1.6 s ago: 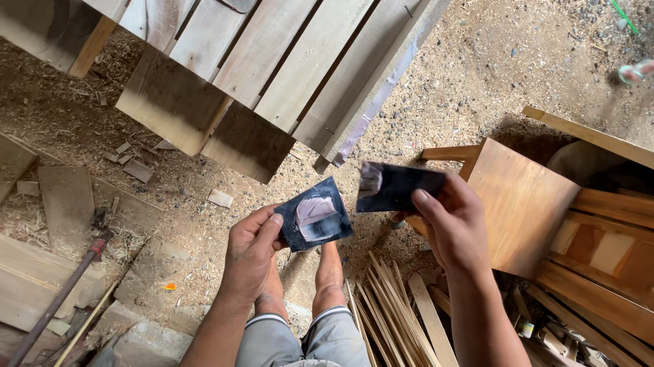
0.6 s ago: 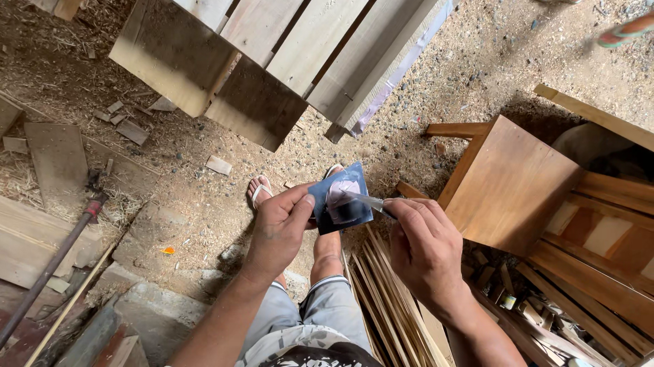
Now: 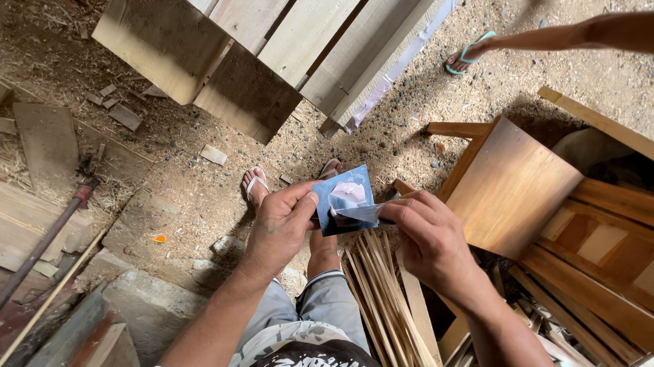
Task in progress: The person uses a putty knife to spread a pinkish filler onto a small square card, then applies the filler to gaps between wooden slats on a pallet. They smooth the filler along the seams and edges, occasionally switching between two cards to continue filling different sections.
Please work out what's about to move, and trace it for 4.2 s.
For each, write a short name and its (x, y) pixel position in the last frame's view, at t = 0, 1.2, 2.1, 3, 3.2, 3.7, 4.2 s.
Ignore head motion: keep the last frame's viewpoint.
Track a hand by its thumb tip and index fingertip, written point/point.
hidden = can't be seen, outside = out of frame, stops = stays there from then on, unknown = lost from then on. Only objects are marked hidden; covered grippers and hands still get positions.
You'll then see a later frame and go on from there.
square metal card with pink filler blob: (345, 201) (352, 179) (344, 179) (313, 191) (310, 187) (327, 208) (330, 182)
dark blue metal scraper card: (365, 213) (388, 115) (418, 109) (410, 107) (408, 107) (428, 90) (413, 90)
left hand: (317, 195)/(333, 186) (325, 171)/(340, 162) (318, 170)/(333, 162) (285, 177)/(303, 175) (280, 174)/(297, 171) (289, 190)/(308, 187) (290, 156)/(312, 157)
right hand: (401, 220)/(383, 210) (396, 135)/(400, 129) (416, 133)/(423, 128) (415, 129)/(422, 124) (424, 133)/(419, 126) (431, 121)/(429, 111) (418, 123)/(415, 105)

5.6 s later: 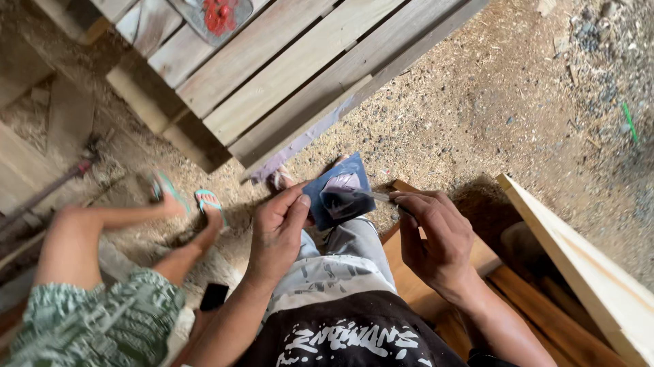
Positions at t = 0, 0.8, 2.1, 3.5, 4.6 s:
square metal card with pink filler blob: (339, 192) (321, 213) (324, 211) (306, 207) (266, 243)
dark blue metal scraper card: (386, 198) (369, 194) (354, 126) (350, 199) (362, 209)
left hand: (308, 197)/(320, 181) (294, 215)/(306, 206) (299, 213)/(310, 204) (280, 218)/(287, 205) (242, 253)/(249, 236)
right hand: (403, 206)/(400, 196) (390, 193)/(383, 190) (359, 149)/(354, 133) (370, 205)/(363, 197) (374, 223)/(369, 211)

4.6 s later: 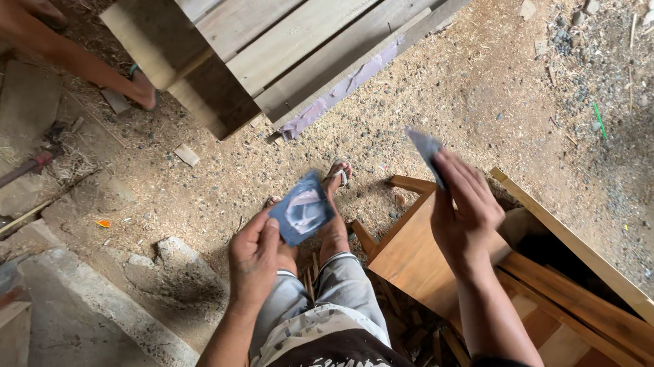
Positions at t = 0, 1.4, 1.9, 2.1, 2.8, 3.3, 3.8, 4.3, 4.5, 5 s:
square metal card with pink filler blob: (302, 209) (210, 145) (171, 123) (165, 124) (146, 127) (150, 137) (186, 160) (174, 154) (179, 158) (186, 160)
dark blue metal scraper card: (428, 156) (392, 82) (355, 107) (345, 114) (312, 138) (311, 149) (328, 136) (341, 138) (345, 134) (347, 115)
left hand: (274, 222)/(280, 203) (165, 139)/(180, 132) (120, 112)/(144, 106) (114, 109)/(139, 106) (92, 113)/(119, 108) (97, 123)/(125, 117) (151, 150)/(174, 142) (137, 145)/(163, 144) (141, 147)/(167, 142) (146, 153)/(173, 146)
right hand: (441, 173)/(441, 155) (380, 95)/(386, 70) (339, 122)/(347, 96) (328, 129)/(337, 102) (286, 150)/(301, 127) (296, 162)/(304, 142) (317, 149)/(320, 131) (338, 155)/(330, 135) (346, 149)/(340, 131) (344, 139)/(340, 116)

